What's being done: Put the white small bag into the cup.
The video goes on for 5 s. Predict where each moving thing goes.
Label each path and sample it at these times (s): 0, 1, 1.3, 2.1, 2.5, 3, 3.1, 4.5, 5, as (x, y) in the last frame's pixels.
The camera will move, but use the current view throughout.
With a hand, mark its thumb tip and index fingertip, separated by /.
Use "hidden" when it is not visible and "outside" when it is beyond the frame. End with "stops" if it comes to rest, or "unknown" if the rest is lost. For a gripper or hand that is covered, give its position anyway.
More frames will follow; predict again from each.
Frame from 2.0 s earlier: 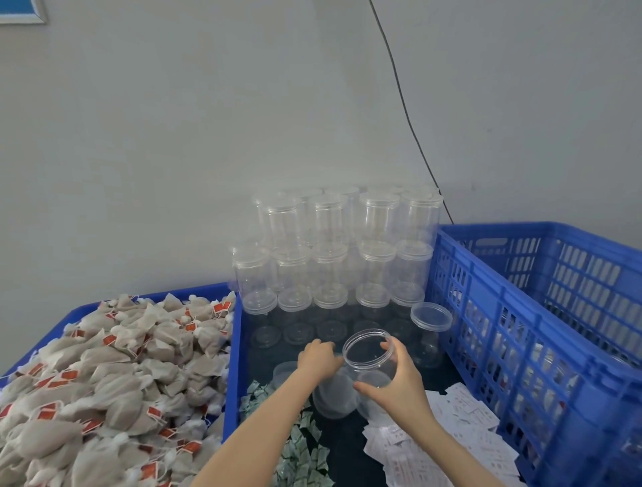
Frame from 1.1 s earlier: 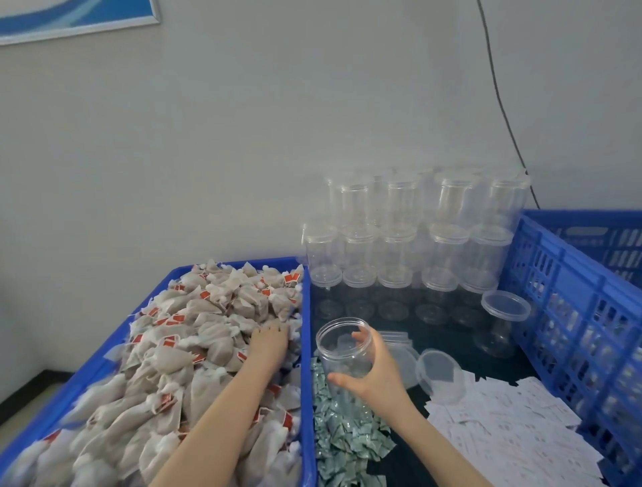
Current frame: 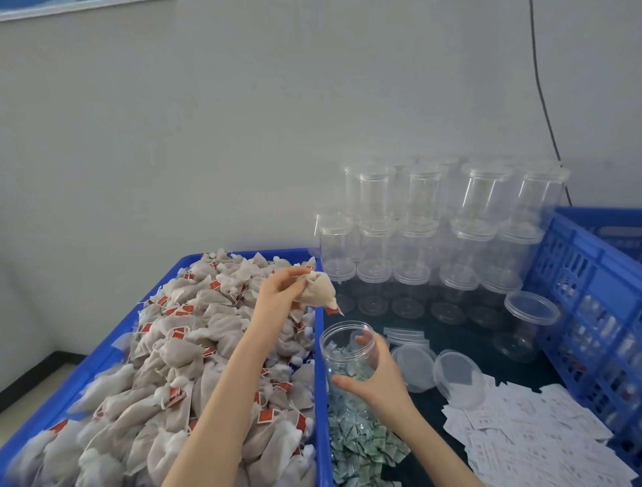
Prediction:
white tea bag with red tag: hidden hidden (265, 310) (320, 282) (350, 364) (354, 372) (354, 373) hidden hidden
white tea bag with red tag: hidden hidden hidden hidden hidden hidden (293, 324) (350, 365) (351, 364)
left hand: (302, 280)/(312, 271) (270, 325)/(277, 319) (270, 316)/(277, 316) (309, 273)/(316, 264) (333, 300)/(340, 297) (291, 348)/(292, 343) (289, 324)/(298, 320) (307, 346)/(308, 327) (302, 304)/(308, 296)

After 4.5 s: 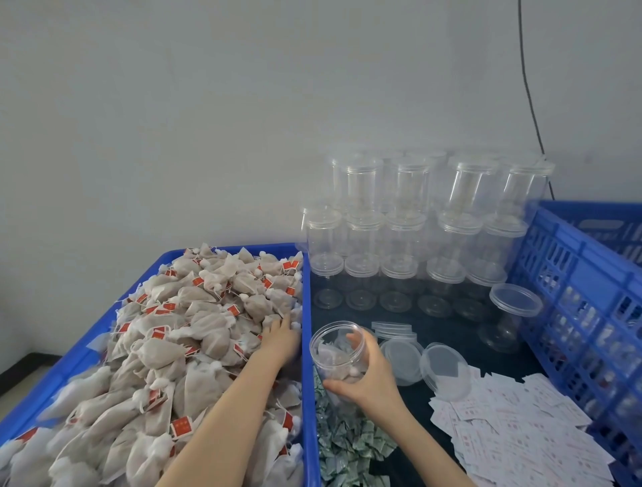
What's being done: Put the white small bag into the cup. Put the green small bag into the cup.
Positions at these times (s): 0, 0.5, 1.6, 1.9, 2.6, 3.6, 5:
clear plastic jar: (340, 365) (341, 363) (344, 360) (345, 363) (342, 367) (352, 361) (438, 382)
white tea bag with red tag: hidden (292, 306) (340, 354) (341, 357) (339, 363) hidden hidden
white tea bag with red tag: hidden hidden hidden hidden (271, 327) (357, 356) (441, 370)
left hand: (294, 342)/(296, 323) (289, 300)/(295, 291) (277, 340)/(283, 323) (279, 334)/(280, 324) (281, 317)/(275, 311) (358, 329)/(364, 334) (349, 364)/(345, 360)
right hand: (321, 386)/(346, 329) (321, 384)/(348, 327) (323, 379)/(352, 324) (324, 381)/(353, 327) (321, 386)/(349, 331) (328, 384)/(352, 329) (410, 396)/(446, 342)

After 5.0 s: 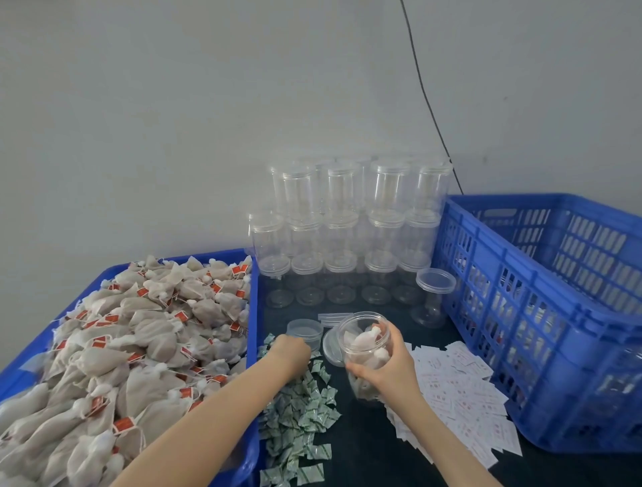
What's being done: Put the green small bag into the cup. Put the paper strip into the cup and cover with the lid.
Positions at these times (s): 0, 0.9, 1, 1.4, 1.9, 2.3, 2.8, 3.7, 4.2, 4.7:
clear plastic jar: (365, 354) (404, 362) (414, 357) (452, 346) (458, 349) (458, 345) (449, 344) (436, 343) (426, 308) (429, 301)
white tea bag with red tag: (367, 343) (408, 357) (419, 353) (452, 339) (457, 341) (459, 339) (449, 339) (435, 338) (424, 300) hidden
small green packet: (300, 367) (397, 342) (408, 344) hidden hidden hidden hidden hidden hidden hidden
white printed paper strip: hidden hidden hidden hidden (426, 367) (423, 357) (441, 306) (432, 350) hidden hidden
left hand: (295, 353)/(293, 351) (398, 337)/(384, 332) (407, 335)/(395, 332) (410, 338)/(402, 339) (425, 360)/(425, 369) (422, 349)/(426, 357) (431, 307)/(434, 303) (427, 313)/(432, 312) (442, 316)/(405, 258) (443, 304)/(407, 246)
right hand: (343, 369)/(371, 319) (381, 378)/(404, 330) (392, 374)/(416, 326) (429, 351)/(462, 315) (434, 356)/(466, 316) (435, 354)/(469, 313) (424, 355)/(456, 314) (412, 361)/(439, 316) (422, 298)/(431, 271) (415, 293)/(419, 259)

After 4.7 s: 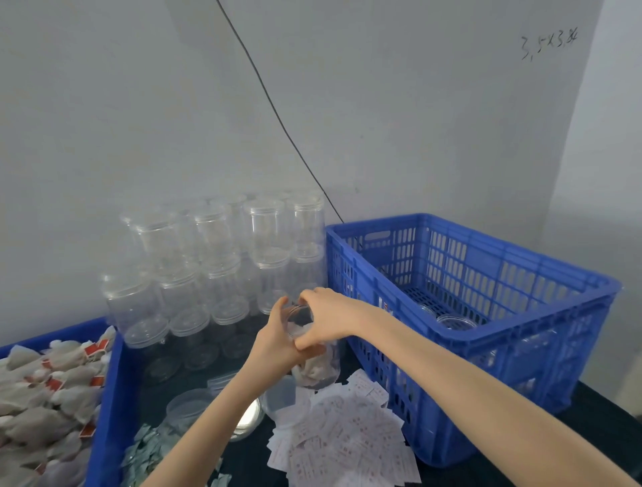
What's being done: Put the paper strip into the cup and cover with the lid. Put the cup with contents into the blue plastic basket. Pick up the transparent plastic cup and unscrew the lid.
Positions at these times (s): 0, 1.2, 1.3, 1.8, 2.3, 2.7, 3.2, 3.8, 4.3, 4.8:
clear plastic jar: (312, 346) (491, 276) (498, 285) (492, 316) (494, 325) hidden hidden hidden hidden hidden
clear plastic jar: (329, 330) (329, 330) (329, 330) (329, 330) (329, 330) (329, 330) (324, 334) (310, 333) (223, 375) (209, 399)
clear plastic lid: (328, 313) (328, 313) (328, 313) (328, 313) (328, 313) (328, 313) (322, 312) (308, 325) (216, 353) (193, 357)
left hand: (324, 348)/(286, 290) (374, 285)/(390, 285) (374, 288)/(391, 287) (370, 293)/(385, 292) (349, 293)/(364, 294) (309, 304)/(322, 300) (267, 324)/(280, 319) (236, 351)/(248, 344) (236, 386)/(219, 329) (213, 369)/(195, 328)
right hand: (295, 343)/(299, 302) (471, 264)/(502, 242) (477, 271)/(509, 250) (485, 321)/(485, 297) (483, 331)/(469, 302) (392, 249)/(386, 237) (318, 327)/(326, 307) (300, 345)/(306, 315) (214, 387)/(224, 312) (196, 423)/(205, 365)

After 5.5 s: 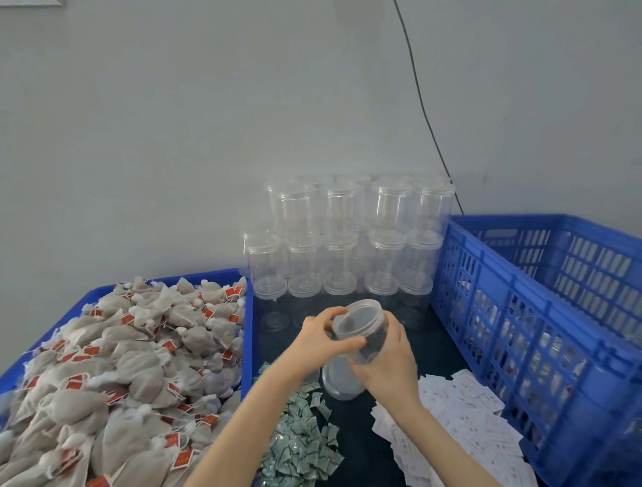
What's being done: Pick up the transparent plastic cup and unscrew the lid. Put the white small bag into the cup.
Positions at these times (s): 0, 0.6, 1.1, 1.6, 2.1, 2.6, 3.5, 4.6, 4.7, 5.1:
clear plastic jar: (365, 339) (353, 348) (399, 341) (396, 330) (365, 338) (308, 369) (277, 384) (274, 380) stops
clear plastic lid: (358, 319) (333, 336) (350, 323) (352, 329) (355, 334) (357, 340) stops
white tea bag with red tag: hidden hidden hidden hidden hidden hidden (268, 372) (282, 388) (281, 390) (275, 394)
white tea bag with red tag: hidden hidden hidden hidden hidden hidden hidden (218, 316) (236, 315) (286, 379)
left hand: (365, 339)/(350, 307) (338, 304)/(323, 311) (370, 325)/(347, 309) (387, 344)/(382, 341) (278, 316)/(286, 310) (219, 401)/(220, 391) (270, 358)/(277, 342) (203, 296)/(209, 287) (218, 296)/(223, 289) (244, 325)/(251, 317)
right hand: (345, 356)/(379, 311) (345, 380)/(360, 321) (373, 357)/(412, 311) (375, 349)/(407, 300) (338, 361)/(374, 311) (283, 403)/(316, 334) (256, 417)/(283, 342) (252, 413)/(280, 341) stops

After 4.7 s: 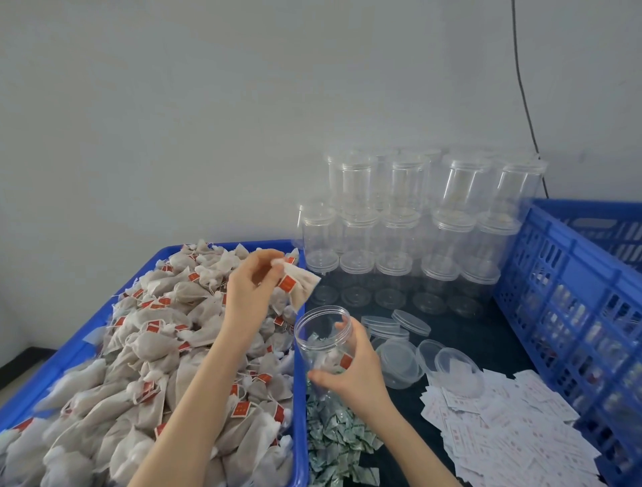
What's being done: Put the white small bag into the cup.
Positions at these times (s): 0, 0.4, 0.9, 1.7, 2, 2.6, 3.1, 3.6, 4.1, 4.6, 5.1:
white tea bag with red tag: (296, 282) (340, 351) (344, 351) (340, 346) (338, 345) (340, 351) (339, 350) (339, 351) hidden hidden hidden
white tea bag with red tag: hidden hidden hidden (288, 274) (322, 326) (321, 349) (319, 348) (321, 347) hidden hidden hidden
white tea bag with red tag: hidden hidden hidden hidden hidden hidden (281, 282) (329, 317) (326, 338) (327, 341) (326, 344)
white tea bag with red tag: hidden hidden hidden hidden hidden hidden hidden hidden hidden (254, 304) (292, 275)
left hand: (280, 262)/(286, 255) (302, 293)/(309, 286) (215, 320)/(218, 311) (280, 269)/(286, 258) (329, 310)/(339, 306) (232, 317)/(240, 309) (274, 270)/(280, 262) (327, 299)/(332, 293) (265, 342)/(267, 333) (258, 318)/(261, 317) (275, 267)/(280, 261)

